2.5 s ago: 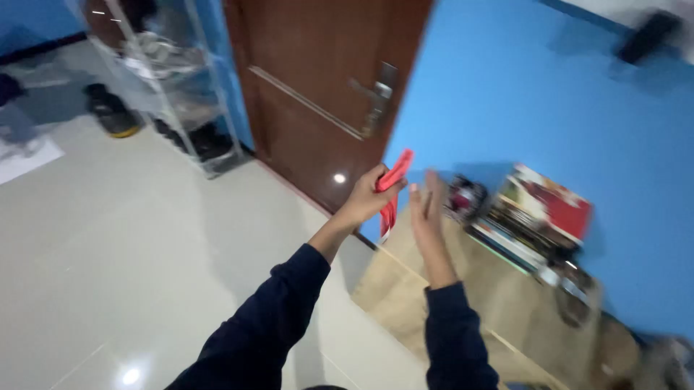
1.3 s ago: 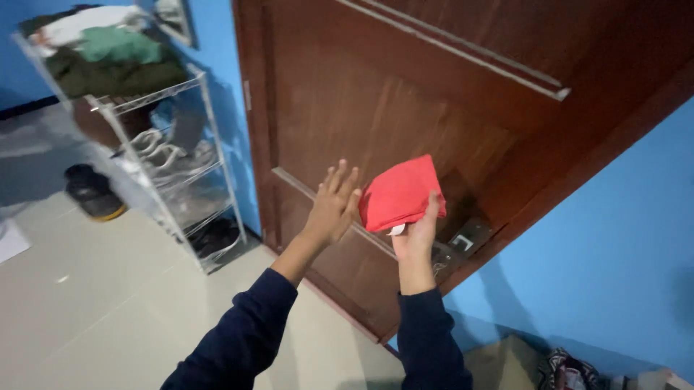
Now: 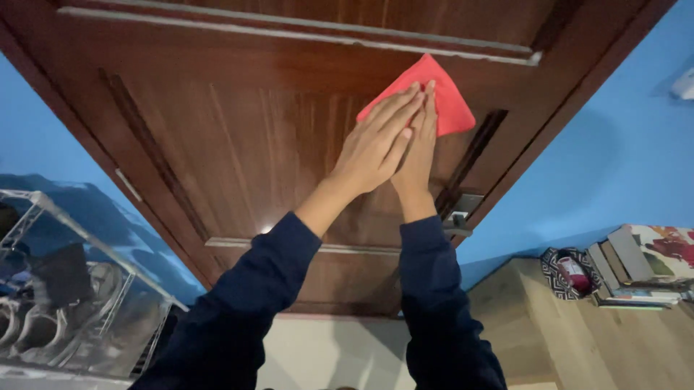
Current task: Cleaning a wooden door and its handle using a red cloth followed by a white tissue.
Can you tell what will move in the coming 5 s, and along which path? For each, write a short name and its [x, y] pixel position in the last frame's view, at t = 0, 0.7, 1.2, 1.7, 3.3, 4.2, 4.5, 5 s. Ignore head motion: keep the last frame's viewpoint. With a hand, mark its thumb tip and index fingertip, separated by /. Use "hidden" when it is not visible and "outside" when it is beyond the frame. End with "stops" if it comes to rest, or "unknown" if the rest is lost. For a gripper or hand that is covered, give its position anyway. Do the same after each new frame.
red cloth: [423, 100] [412, 103] [411, 102] [400, 98] [449, 31] outside outside outside
left hand: [409, 130]/[419, 94] [419, 131]/[430, 93] [417, 130]/[427, 86] [402, 124]/[424, 79] outside outside outside outside
right hand: [386, 122]/[422, 87] [411, 130]/[432, 99] [410, 132]/[431, 93] [435, 106]/[433, 85] [485, 11]/[487, 1] unknown

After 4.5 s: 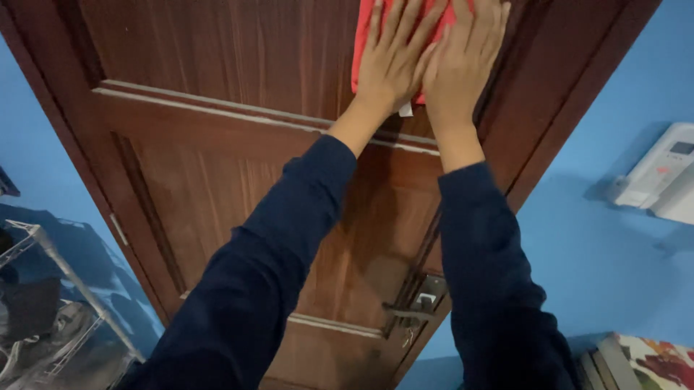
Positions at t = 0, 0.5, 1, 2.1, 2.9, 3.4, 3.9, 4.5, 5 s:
red cloth: [401, 41] [388, 14] hidden [385, 39] [382, 45] [348, 40] [405, 45] [360, 55] [385, 66]
left hand: [433, 41]/outside [417, 9]/outside unknown
right hand: [456, 25]/outside [456, 45]/outside [468, 48]/[484, 6] [342, 50]/outside [354, 33]/outside [345, 41]/[367, 5] [369, 29]/[402, 1] [324, 53]/[337, 10] [350, 61]/[372, 21]

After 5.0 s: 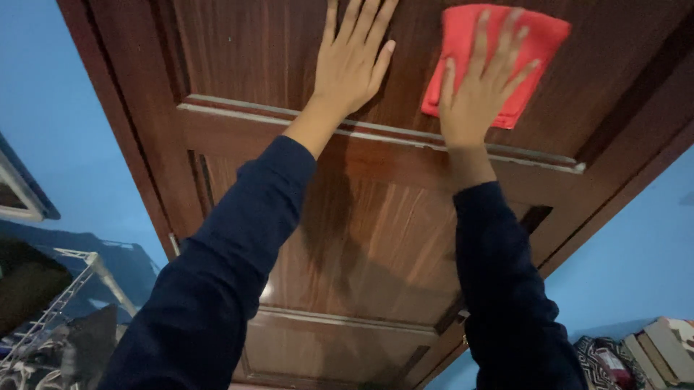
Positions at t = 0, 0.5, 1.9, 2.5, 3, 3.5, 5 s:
red cloth: [493, 65] [487, 63] [462, 72] [483, 65] [480, 52] [506, 47] [391, 9]
right hand: [449, 60]/[485, 18] [443, 50]/[485, 8] [423, 54]/[457, 23] [449, 36]/[491, 10] [436, 47]/[474, 5] [461, 39]/outside [526, 46]/outside

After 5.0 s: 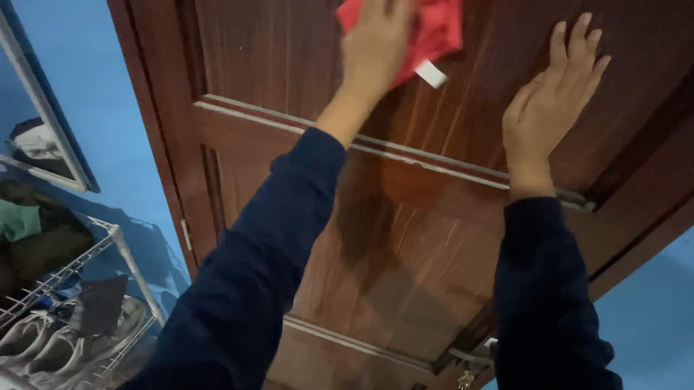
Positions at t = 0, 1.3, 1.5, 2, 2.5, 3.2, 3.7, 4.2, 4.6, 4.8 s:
red cloth: [403, 30] [324, 31] [331, 39] [331, 38] [291, 48] [303, 43] [185, 28] [268, 37] [351, 63] [387, 76]
left hand: [410, 30]/outside [333, 23]/outside [333, 32]/outside [330, 40]/[333, 4] [291, 49]/[290, 13] [301, 47]/[304, 12] [196, 29]/outside [277, 29]/outside [349, 58]/[354, 29] [372, 72]/[392, 35]
right hand: [545, 74]/[562, 24] [553, 85]/[562, 36] [555, 79]/[569, 33] [432, 56]/outside [415, 49]/[415, 2] [425, 53]/outside [423, 52]/[422, 1] [394, 61]/[399, 11] [356, 80]/[382, 29] [423, 72]/[439, 23]

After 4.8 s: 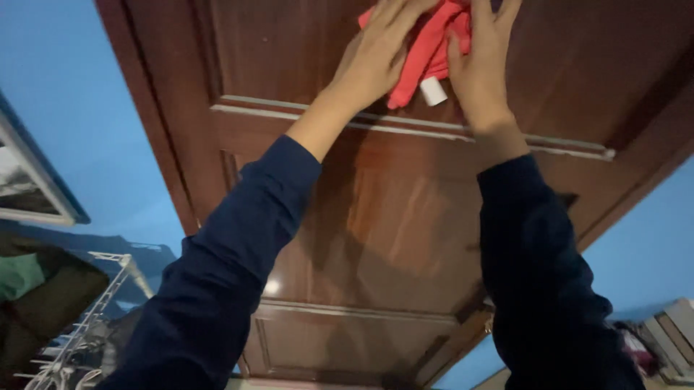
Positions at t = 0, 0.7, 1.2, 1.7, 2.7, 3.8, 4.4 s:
red cloth: [423, 41] [557, 127] [503, 209] [528, 201] [500, 181] [323, 159] [317, 194]
left hand: [407, 39]/outside [578, 134]/[561, 96] [496, 207]/[490, 195] [513, 189]/[523, 184] [461, 214]/[472, 200] [299, 194]/[304, 167] [289, 215]/[291, 197]
right hand: [452, 33]/outside [616, 101]/[604, 83] [522, 216]/[524, 195] [493, 214]/[524, 187] [484, 192]/[507, 163] [316, 172]/[329, 137] [320, 202]/[324, 174]

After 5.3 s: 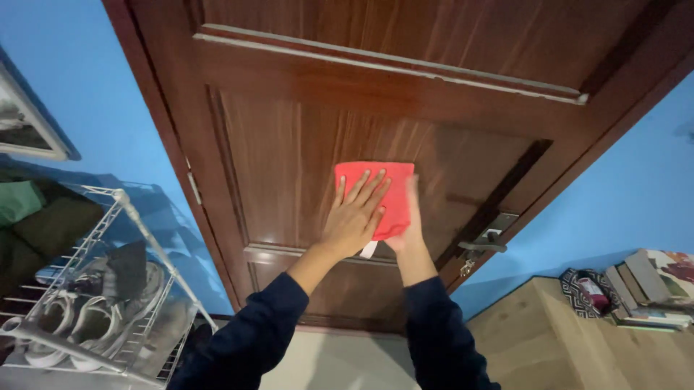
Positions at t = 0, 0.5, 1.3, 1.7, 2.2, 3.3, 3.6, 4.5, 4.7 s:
red cloth: [375, 199] [354, 208] [354, 205] [356, 210] [361, 207] [385, 230] [472, 278] outside outside
left hand: [378, 207]/[384, 176] [357, 207]/[364, 179] [329, 200]/[319, 178] [349, 213]/[354, 185] [353, 200]/[333, 178] [345, 198]/[339, 179] [441, 265]/[446, 262] outside outside
right hand: [402, 183]/[378, 175] [381, 198]/[363, 191] [380, 199]/[362, 190] [382, 203]/[364, 195] [384, 199]/[369, 192] [399, 233]/[397, 220] [491, 287]/[494, 267] outside outside

